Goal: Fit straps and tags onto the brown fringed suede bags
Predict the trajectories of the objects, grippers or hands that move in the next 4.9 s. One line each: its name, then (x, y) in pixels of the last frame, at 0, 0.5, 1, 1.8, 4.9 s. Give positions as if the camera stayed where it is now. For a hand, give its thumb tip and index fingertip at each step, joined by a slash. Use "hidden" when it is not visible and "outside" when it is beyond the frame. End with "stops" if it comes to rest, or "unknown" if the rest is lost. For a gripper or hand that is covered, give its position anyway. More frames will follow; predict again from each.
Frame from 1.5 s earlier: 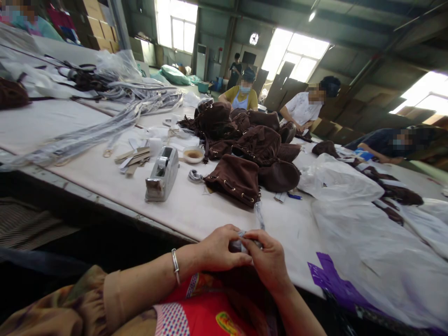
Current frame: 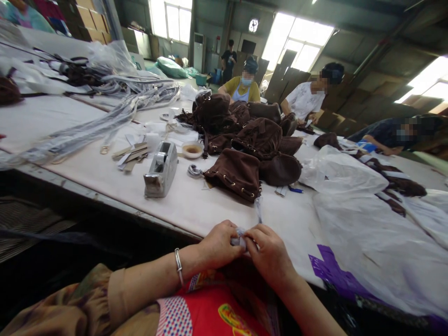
plastic-wrapped strap: (240, 239) (238, 237) (237, 238) (237, 240) (171, 196)
left hand: (243, 248)/(243, 250) (245, 250)/(241, 252) (243, 251)/(244, 250) (240, 254)/(231, 255) unknown
right hand: (249, 236)/(244, 240) (245, 248)/(240, 251) (247, 243)/(244, 251) (242, 244)/(244, 250) (165, 201)/(171, 210)

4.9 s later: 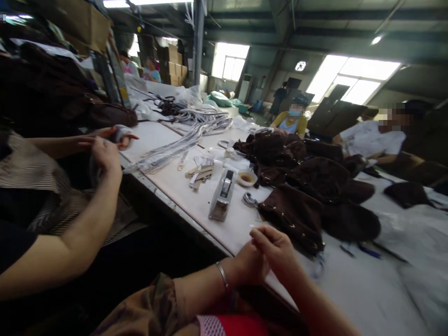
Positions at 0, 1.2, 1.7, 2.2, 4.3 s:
brown fringed suede bag: (294, 217) (294, 217) (294, 217) (294, 217) (359, 219)
plastic-wrapped strap: (256, 230) (337, 288) (335, 284) (345, 283) (300, 280)
right hand: (253, 234)/(253, 243) (332, 293)/(335, 314) (335, 304)/(329, 308) (344, 300)/(333, 295) (354, 330)/(341, 321)

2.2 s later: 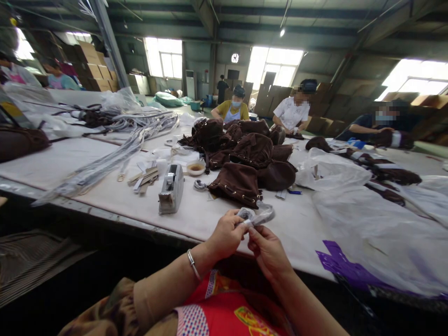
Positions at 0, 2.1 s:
brown fringed suede bag: (236, 184) (268, 171)
plastic-wrapped strap: (252, 217) (234, 231)
left hand: (248, 225)/(248, 234) (275, 196)/(273, 197)
right hand: (250, 228)/(249, 229) (272, 246)/(268, 246)

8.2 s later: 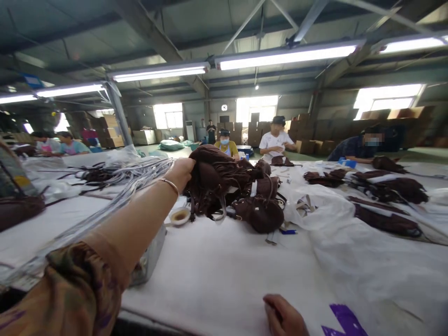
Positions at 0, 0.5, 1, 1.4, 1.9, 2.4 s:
brown strap with metal clasp: hidden (257, 310) (216, 314) (222, 319) outside (226, 322)

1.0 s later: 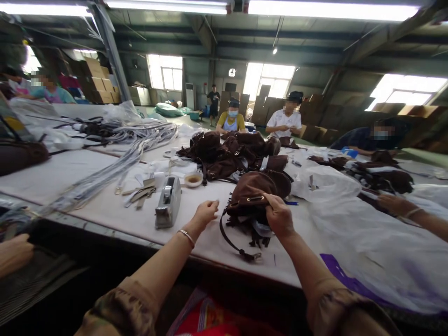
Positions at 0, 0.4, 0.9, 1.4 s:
brown fringed suede bag: (252, 198) (246, 200) (250, 205) (243, 204)
brown strap with metal clasp: (237, 248) (239, 253) (243, 263) (244, 254)
right hand: (269, 204)/(263, 194) (258, 213)/(252, 205) (270, 229)/(272, 224) (261, 247)/(256, 234)

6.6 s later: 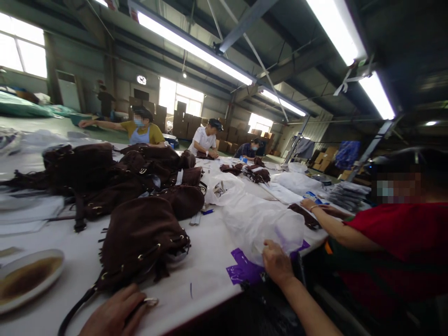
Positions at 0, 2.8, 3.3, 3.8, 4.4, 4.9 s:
brown strap with metal clasp: (140, 303) hidden (138, 302) (112, 328) (114, 328) (126, 325)
small white wrapping sheet: hidden hidden (240, 257) (157, 296) (148, 306) (159, 308)
right hand: (265, 253)/(261, 255) (257, 234)/(259, 234) (241, 251)/(239, 260) (154, 295)/(157, 299) outside outside

